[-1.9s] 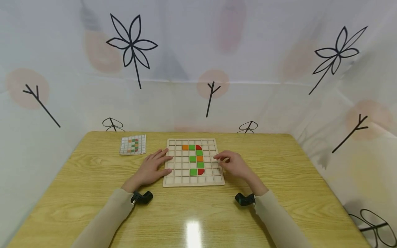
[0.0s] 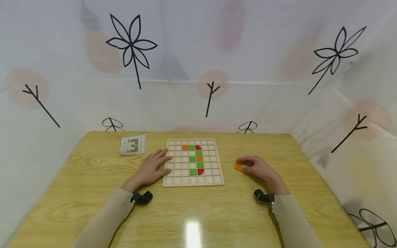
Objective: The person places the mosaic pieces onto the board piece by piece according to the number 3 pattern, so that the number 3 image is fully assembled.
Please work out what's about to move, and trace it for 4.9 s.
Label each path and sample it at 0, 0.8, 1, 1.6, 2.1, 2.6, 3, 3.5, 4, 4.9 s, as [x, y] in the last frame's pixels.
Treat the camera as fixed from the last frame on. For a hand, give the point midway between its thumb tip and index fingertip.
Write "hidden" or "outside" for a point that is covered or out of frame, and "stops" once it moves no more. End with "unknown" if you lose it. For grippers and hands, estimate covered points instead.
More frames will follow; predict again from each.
orange square mosaic tile: [238, 167] [237, 168] [237, 168] [229, 166] [211, 165] [193, 168] [187, 171] stops
right hand: [245, 167] [243, 170] [244, 169] [236, 167] [217, 166] [198, 170] [192, 173] stops

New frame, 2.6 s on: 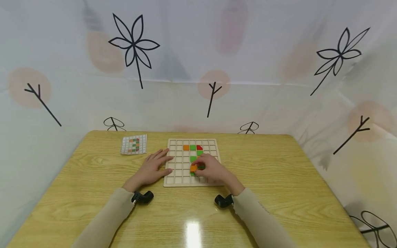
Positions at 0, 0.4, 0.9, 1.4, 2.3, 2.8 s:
orange square mosaic tile: [194, 168] [188, 171] stops
right hand: [199, 170] [193, 173] stops

